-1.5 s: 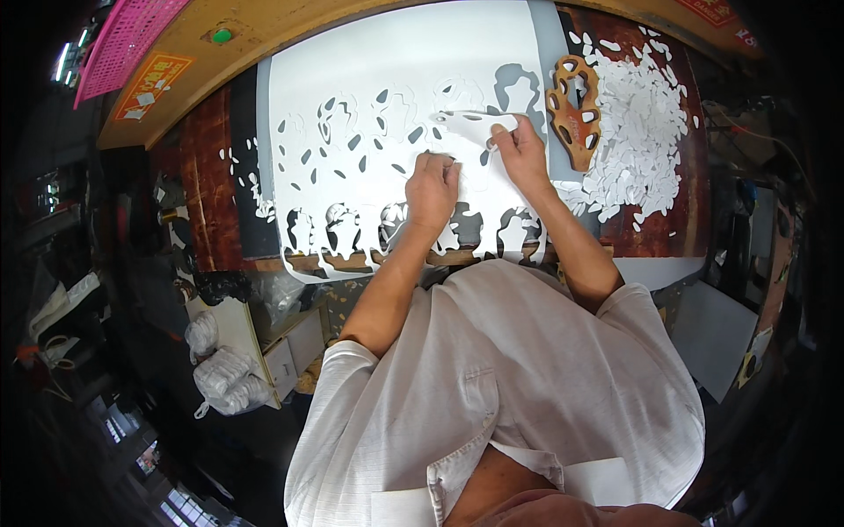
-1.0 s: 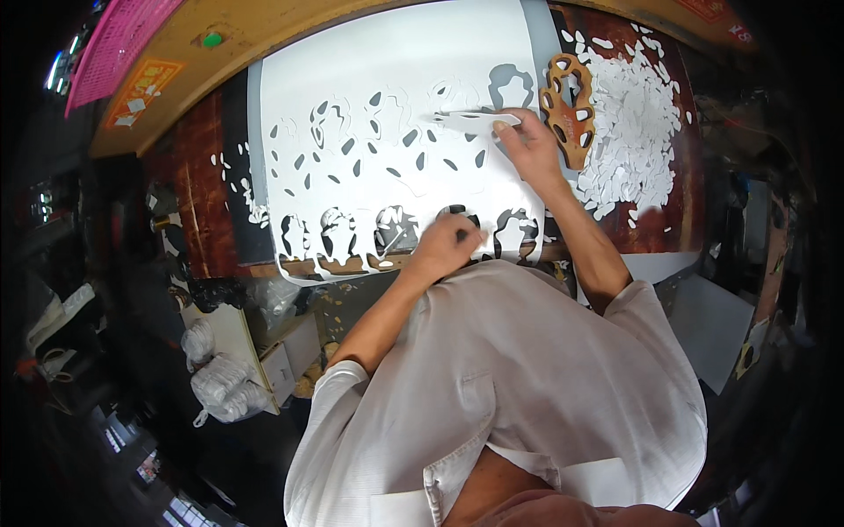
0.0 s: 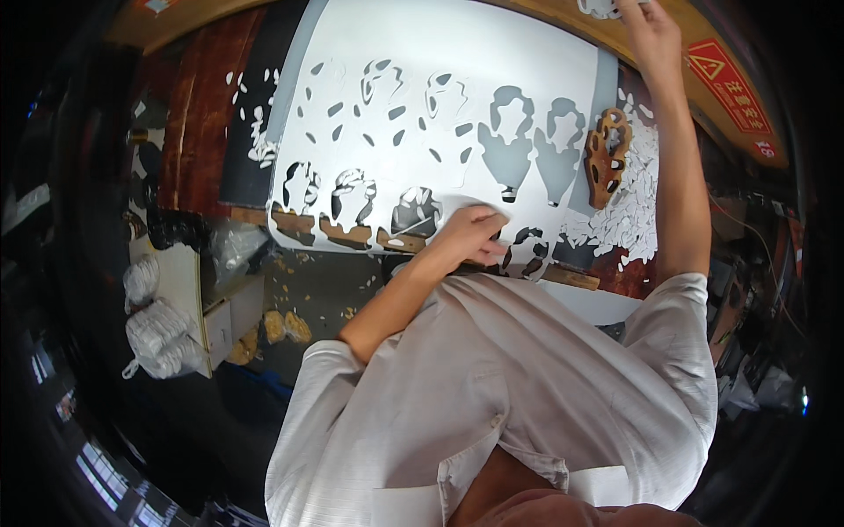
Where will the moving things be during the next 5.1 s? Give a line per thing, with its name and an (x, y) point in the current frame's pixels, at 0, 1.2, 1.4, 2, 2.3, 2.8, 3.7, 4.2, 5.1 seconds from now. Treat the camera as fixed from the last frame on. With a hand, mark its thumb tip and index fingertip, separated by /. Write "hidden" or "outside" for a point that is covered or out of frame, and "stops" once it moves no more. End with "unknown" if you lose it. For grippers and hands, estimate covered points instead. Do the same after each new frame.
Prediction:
large white sheet: (435, 132) (387, 128) (382, 124) (347, 117) (329, 115) (389, 105) (256, 114) (310, 123) (429, 120)
stack of white cut-out pieces: (600, 8) (382, 71) (373, 106) outside (315, 98) outside (152, 132) (191, 140) (177, 145)
left hand: (494, 209)/(496, 217) (383, 181)/(389, 189) (370, 162)/(380, 168) (361, 178)/(365, 185) (314, 154)/(326, 160) (330, 152)/(350, 157) (250, 216)/(258, 216) (217, 162)/(185, 160) (272, 178)/(273, 179)
right hand: (615, 2)/(608, 4) (415, 94)/(413, 80) (404, 162)/(395, 138) outside (346, 152)/(333, 130) outside (166, 144)/(167, 130) (274, 171)/(275, 163) (548, 216)/(568, 212)

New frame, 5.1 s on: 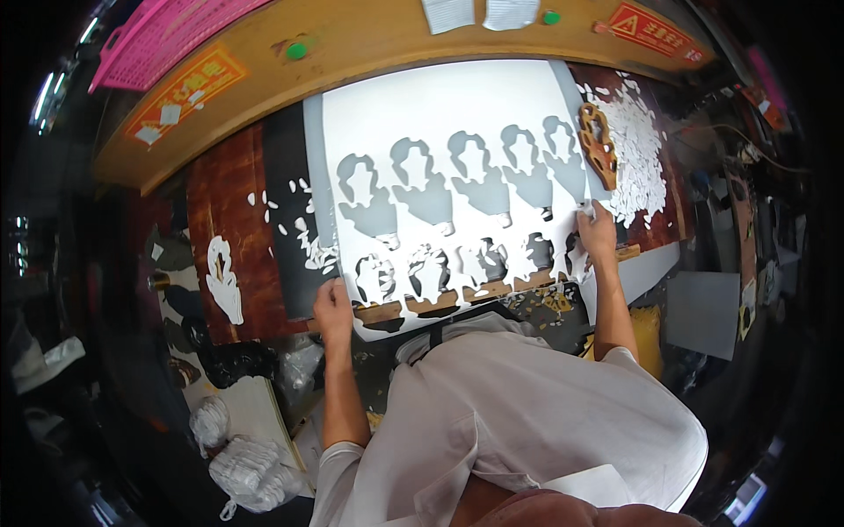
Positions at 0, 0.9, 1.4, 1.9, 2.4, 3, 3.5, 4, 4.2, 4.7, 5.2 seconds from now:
wooden cutting die: (597, 145) (600, 141) (598, 123) (380, 154) (356, 170) (373, 210) (369, 234) (341, 191) (332, 172) (321, 168) (315, 175)
large white sheet: (451, 178) (441, 187) (453, 182) (482, 184) stops
red wooden sliding table with cutting mat: (429, 191) (429, 191) (429, 191) (429, 191) (429, 191) (412, 215) (431, 231) (400, 221) (392, 212) (386, 201) (386, 201)
left hand: (336, 281)/(334, 282) (337, 283)/(320, 275) (396, 222)/(376, 196) (353, 235)/(335, 213) (358, 241)/(343, 222) (346, 292)/(340, 285) (341, 286)/(340, 288) (343, 296)/(344, 301) (343, 296)/(344, 300) (357, 286)/(349, 286) (372, 253)/(353, 223)
right hand: (580, 212)/(592, 200) (607, 185)/(614, 171) (590, 144)/(602, 128) (396, 181)/(401, 155) (359, 205)/(359, 181) (453, 205)/(457, 189) (380, 273)/(378, 236) (358, 222)/(362, 186) (353, 203)/(359, 168) (362, 174)/(370, 155) (466, 158)/(488, 135)

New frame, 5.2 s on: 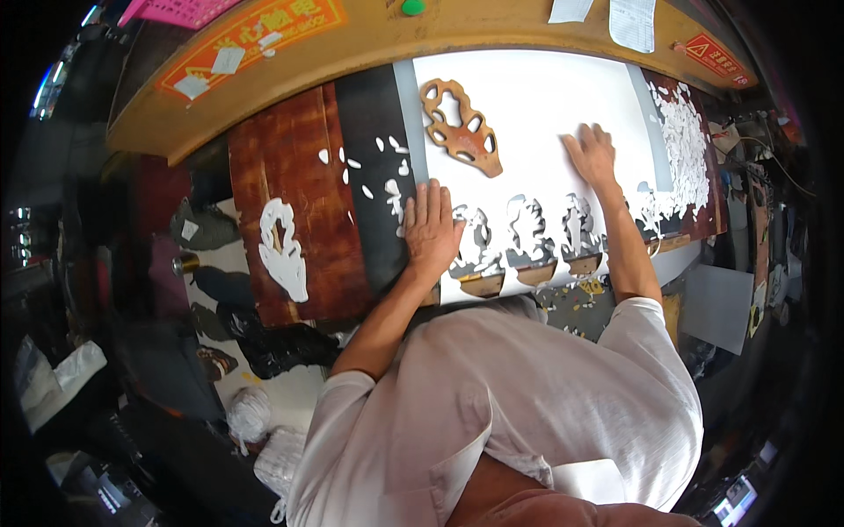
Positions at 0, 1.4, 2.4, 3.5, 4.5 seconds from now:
wooden cutting die: (460, 128) (460, 128) (450, 145) hidden (478, 185)
red wooden sliding table with cutting mat: (494, 171) (494, 171) (494, 171) (523, 205) (511, 233)
left hand: (462, 222)/(444, 188) (452, 238)/(431, 210) (463, 266)/(446, 239) (429, 196)/(421, 198) (436, 266)/(431, 266)
right hand: (559, 136)/(577, 116) (547, 148)/(562, 128) (455, 178)/(454, 149) (527, 202)/(522, 195) (562, 233)/(571, 213)

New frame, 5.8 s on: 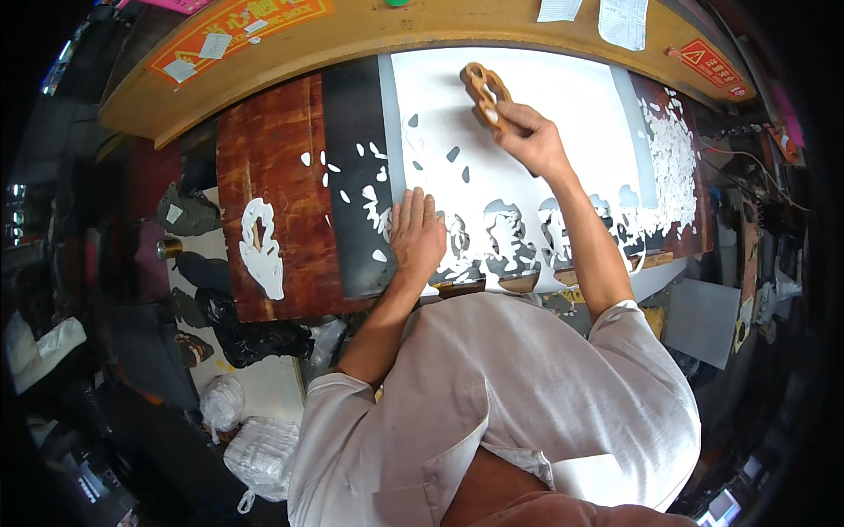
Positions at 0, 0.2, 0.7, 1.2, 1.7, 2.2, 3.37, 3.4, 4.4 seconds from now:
wooden cutting die: (489, 104) (485, 133) (495, 136) (495, 136) (495, 136) (495, 136) (571, 231) (563, 235) hidden
red wooden sliding table with cutting mat: (475, 171) (475, 171) (511, 180) (506, 228) (499, 233) (492, 267) (502, 289) (502, 289) (522, 326)
left hand: (441, 221)/(429, 198) (441, 228)/(429, 206) (424, 260)/(407, 237) (418, 249)/(397, 231) (419, 246)/(403, 225) (432, 305)/(417, 288) (479, 308)/(471, 287) (478, 308)/(470, 288) (512, 342)/(507, 336)
right hand: (497, 135)/(499, 111) (487, 166)/(490, 141) (568, 182)/(578, 166) (641, 209)/(646, 196) (548, 238)/(552, 235) (557, 292)/(562, 280) (566, 279)/(574, 255) (560, 281)/(567, 258) (624, 315)/(635, 300)

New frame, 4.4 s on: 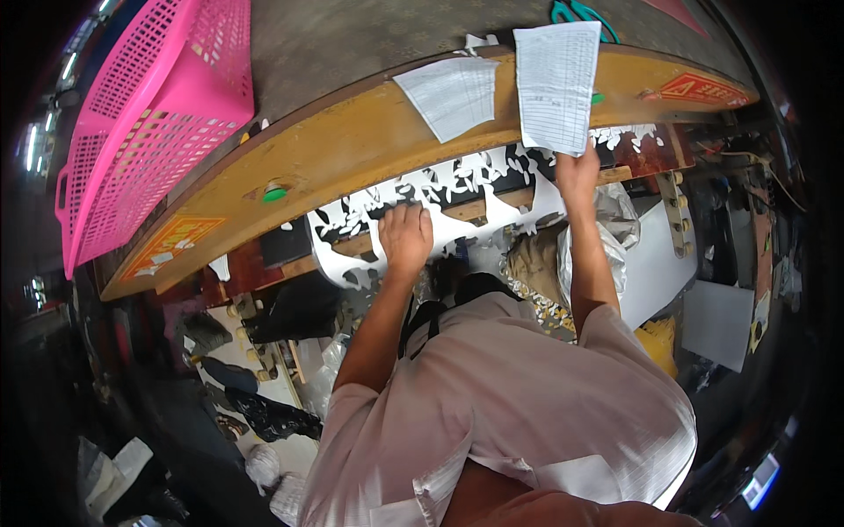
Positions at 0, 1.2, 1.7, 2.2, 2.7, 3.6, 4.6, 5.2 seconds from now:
wooden cutting die: hidden (447, 183) (526, 184) (526, 190) (514, 194) hidden hidden (532, 339)
red wooden sliding table with cutting mat: (435, 195) (435, 251) (444, 275) (444, 275) (457, 253) (478, 318) (479, 331) (487, 377)
left hand: (428, 216)/(421, 213) (462, 255)/(455, 242) (466, 286)/(470, 271) (466, 285)/(470, 269) (458, 261)/(461, 243) (496, 330)/(489, 328) (501, 350)/(492, 349) (524, 380)/(526, 372)
right hand: (550, 135)/(561, 122) (452, 223)/(453, 182) (528, 212)/(524, 175) (527, 227)/(531, 196) (545, 214)/(550, 195) (611, 302)/(642, 279) (554, 332)/(559, 313) (526, 362)/(528, 342)

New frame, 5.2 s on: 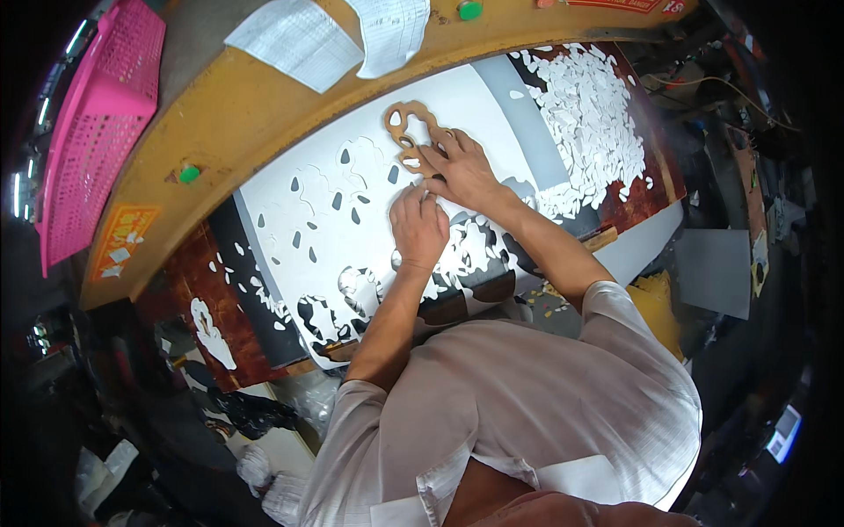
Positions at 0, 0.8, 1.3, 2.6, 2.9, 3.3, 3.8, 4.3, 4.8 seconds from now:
wooden cutting die: (419, 137) (493, 76) (459, 121) (499, 148) hidden hidden hidden (471, 118) (481, 69)
red wooden sliding table with cutting mat: (389, 211) (383, 223) (383, 223) (401, 229) (418, 251) (467, 225) (423, 245) (397, 206) (386, 187)
left hand: (437, 209)/(433, 193) (443, 217)/(440, 204) (441, 220)/(437, 208) (433, 210)/(429, 194) (473, 275)/(472, 262) (467, 267)/(460, 268) (475, 273)/(471, 269) (483, 210)/(482, 189) (496, 205)/(496, 182)
right hand: (432, 183)/(421, 149) (507, 99)/(502, 64) (468, 153)/(463, 127) (530, 203)/(540, 173) (514, 191)/(548, 147) (513, 242)/(511, 230) (547, 228)/(555, 201) (481, 150)/(488, 112) (502, 100)/(498, 73)

